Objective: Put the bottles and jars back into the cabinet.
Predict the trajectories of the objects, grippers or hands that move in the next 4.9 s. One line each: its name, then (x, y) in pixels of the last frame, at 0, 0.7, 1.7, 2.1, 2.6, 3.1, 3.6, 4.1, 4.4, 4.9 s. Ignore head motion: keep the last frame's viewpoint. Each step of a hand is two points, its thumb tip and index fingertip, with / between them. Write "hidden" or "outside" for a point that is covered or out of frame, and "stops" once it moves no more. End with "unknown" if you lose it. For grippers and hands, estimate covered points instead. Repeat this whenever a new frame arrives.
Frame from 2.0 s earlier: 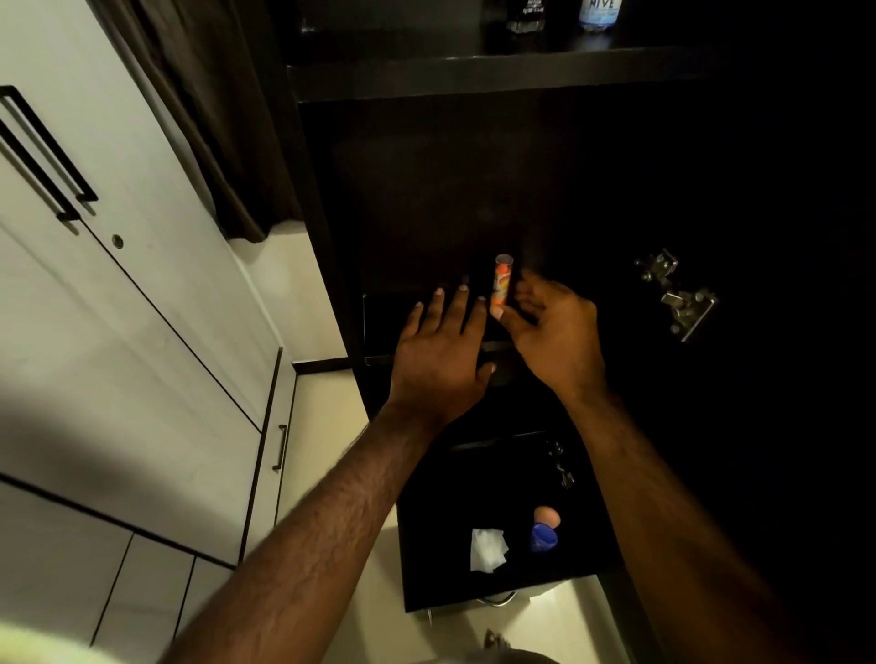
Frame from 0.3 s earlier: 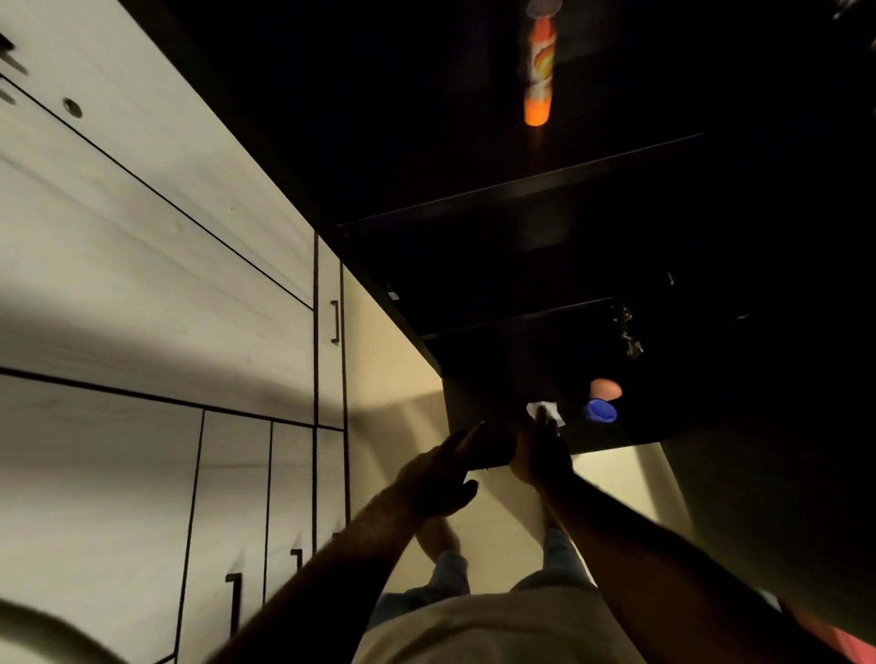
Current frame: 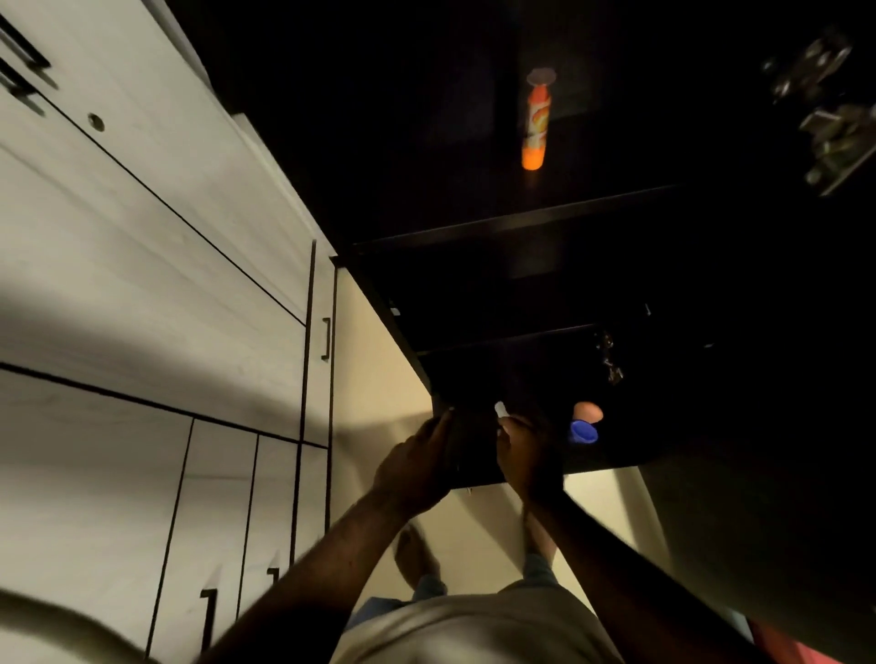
white tissue wipe: (502, 411) (435, 337) (451, 332) (622, 306) (466, 328) (547, 306) (515, 293) (514, 290) (451, 297) (564, 291)
left hand: (460, 466)/(454, 405) (431, 418)/(430, 366) (455, 416)/(438, 351) (447, 402)/(429, 343) (472, 411)/(433, 349) (475, 409)/(431, 348) (454, 420)/(432, 352) (451, 416)/(423, 360) (433, 401)/(423, 361) (445, 420)/(425, 364)
right hand: (499, 425)/(501, 410) (425, 410)/(427, 356) (455, 384)/(441, 338) (594, 368)/(615, 313) (475, 370)/(463, 330) (531, 357)/(537, 321) (523, 332)/(516, 306) (507, 336)/(514, 307) (456, 360)/(440, 305) (526, 356)/(558, 306)

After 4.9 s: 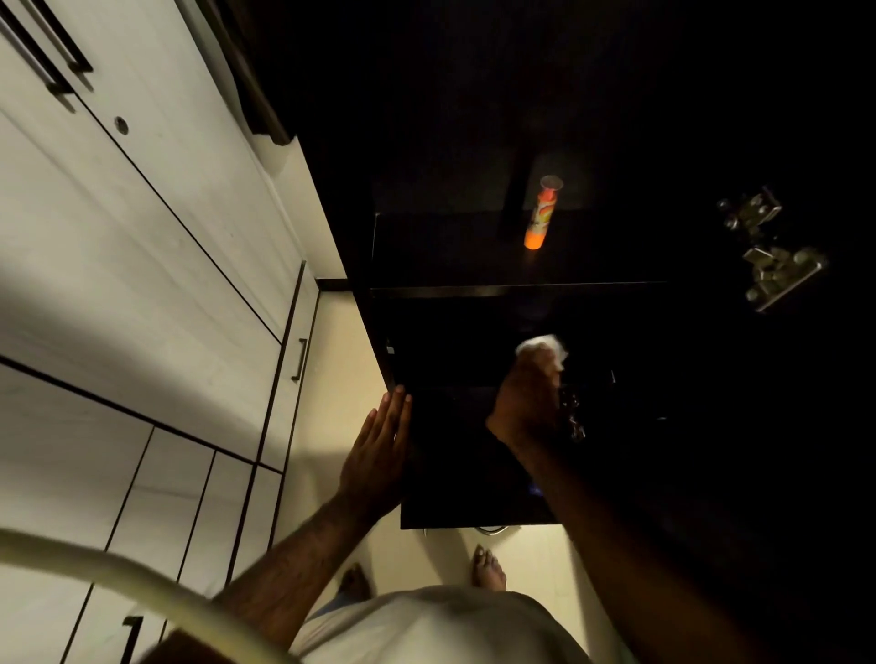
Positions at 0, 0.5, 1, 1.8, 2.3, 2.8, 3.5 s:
white tissue wipe: (542, 349) (532, 347) (449, 345) (413, 366) (397, 348) (402, 341) (395, 343)
left hand: (419, 458)/(406, 401) (425, 461)/(408, 398) (408, 457)/(382, 397) (408, 446)/(382, 383) (370, 442)/(369, 378) (382, 433)/(374, 372) (409, 418)/(384, 363)
right hand: (500, 404)/(534, 361) (516, 416)/(527, 373) (435, 412)/(439, 348) (410, 372)/(414, 354) (385, 381)/(378, 368) (396, 345)/(382, 359) (389, 361)/(374, 353)

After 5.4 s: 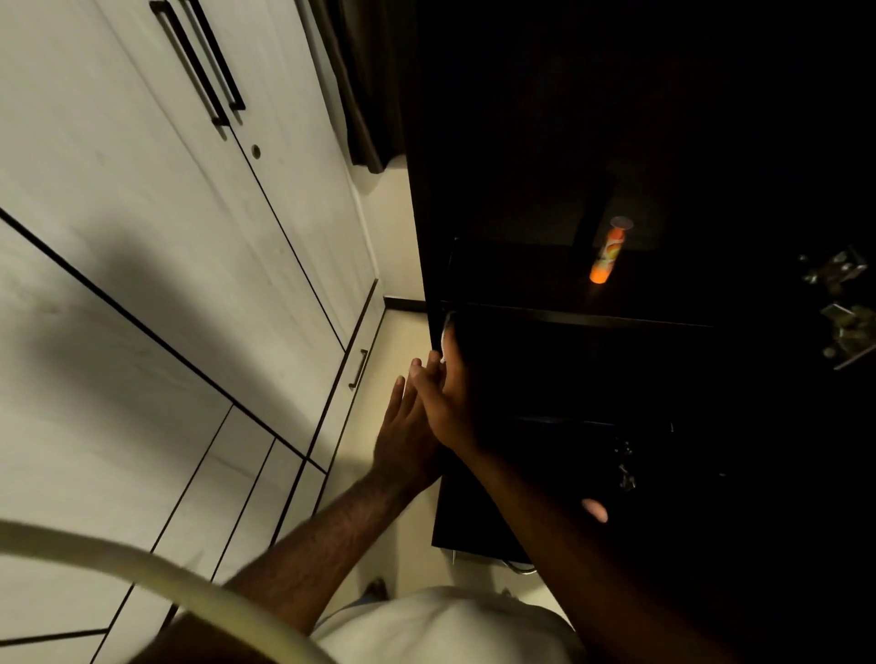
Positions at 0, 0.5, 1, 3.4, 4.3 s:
white tissue wipe: hidden hidden (484, 354) (689, 385) (737, 356)

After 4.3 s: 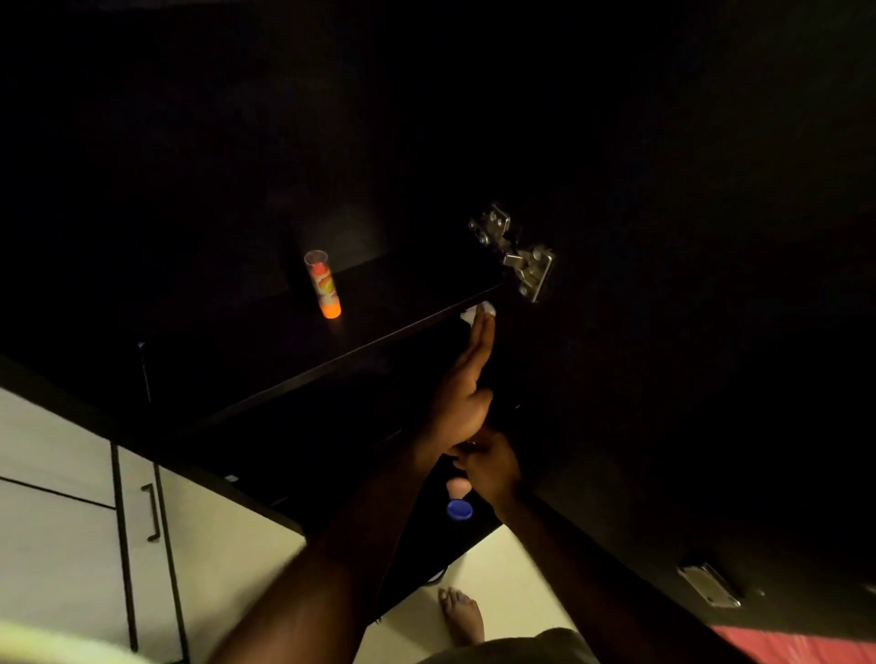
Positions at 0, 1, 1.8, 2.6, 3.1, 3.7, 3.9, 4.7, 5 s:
white tissue wipe: (478, 314) (449, 325) (423, 419) (357, 409) (351, 401) (356, 400) (343, 394) (274, 412) (298, 413)
left hand: (478, 386)/(485, 312) (471, 357)/(460, 325) (430, 420)/(427, 411) (347, 480)/(323, 425) (322, 462)/(303, 427) (322, 463)/(311, 456) (325, 465)/(313, 457) (263, 476)/(199, 504) (242, 477)/(225, 488)
right hand: (460, 451)/(453, 447) (481, 458)/(456, 455) (412, 443)/(410, 409) (361, 408)/(365, 395) (341, 410)/(357, 393) (359, 403)/(354, 396) (345, 391)/(361, 387) (276, 418)/(271, 402) (302, 413)/(298, 408)

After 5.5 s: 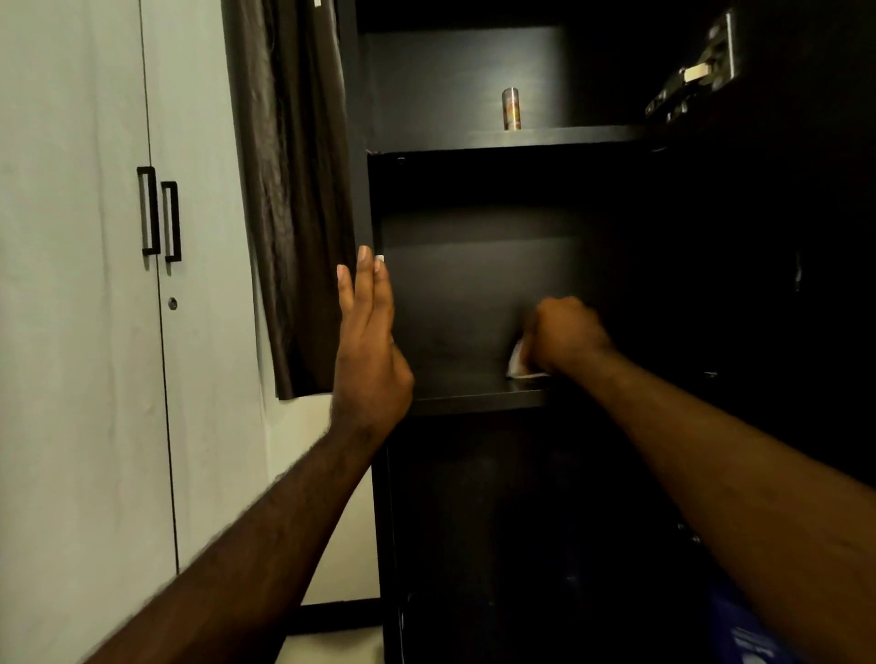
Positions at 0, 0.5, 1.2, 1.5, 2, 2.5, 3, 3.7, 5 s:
white tissue wipe: (523, 363) (494, 353) (398, 338) (577, 346) (404, 335) (628, 328) (411, 329) hidden (394, 333)
right hand: (531, 353)/(537, 344) (503, 342)/(501, 342) (407, 339)/(406, 333) (559, 349)/(580, 328) (411, 330)/(426, 318) (613, 331)/(626, 298) (414, 319)/(415, 312) (608, 290)/(613, 274) (380, 300)/(381, 310)

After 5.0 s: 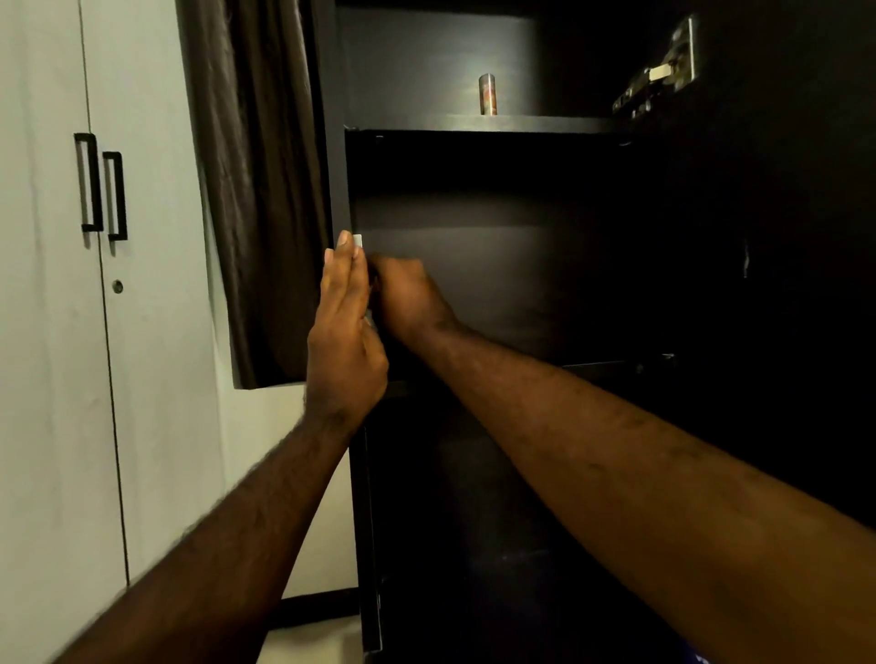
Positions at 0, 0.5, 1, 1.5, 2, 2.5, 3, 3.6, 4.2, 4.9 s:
white tissue wipe: (371, 315) (377, 281) (383, 248) (504, 214) (590, 238) (377, 216) (499, 182) (411, 197) (510, 243) (515, 257)
right hand: (357, 282)/(358, 292) (596, 257)/(604, 243) (367, 251)/(370, 254) (472, 256)/(495, 215) (542, 260)/(574, 237) (377, 277)/(365, 222) (468, 241)/(492, 183) (392, 262)/(397, 202) (466, 280)/(496, 242) (470, 300)/(505, 257)

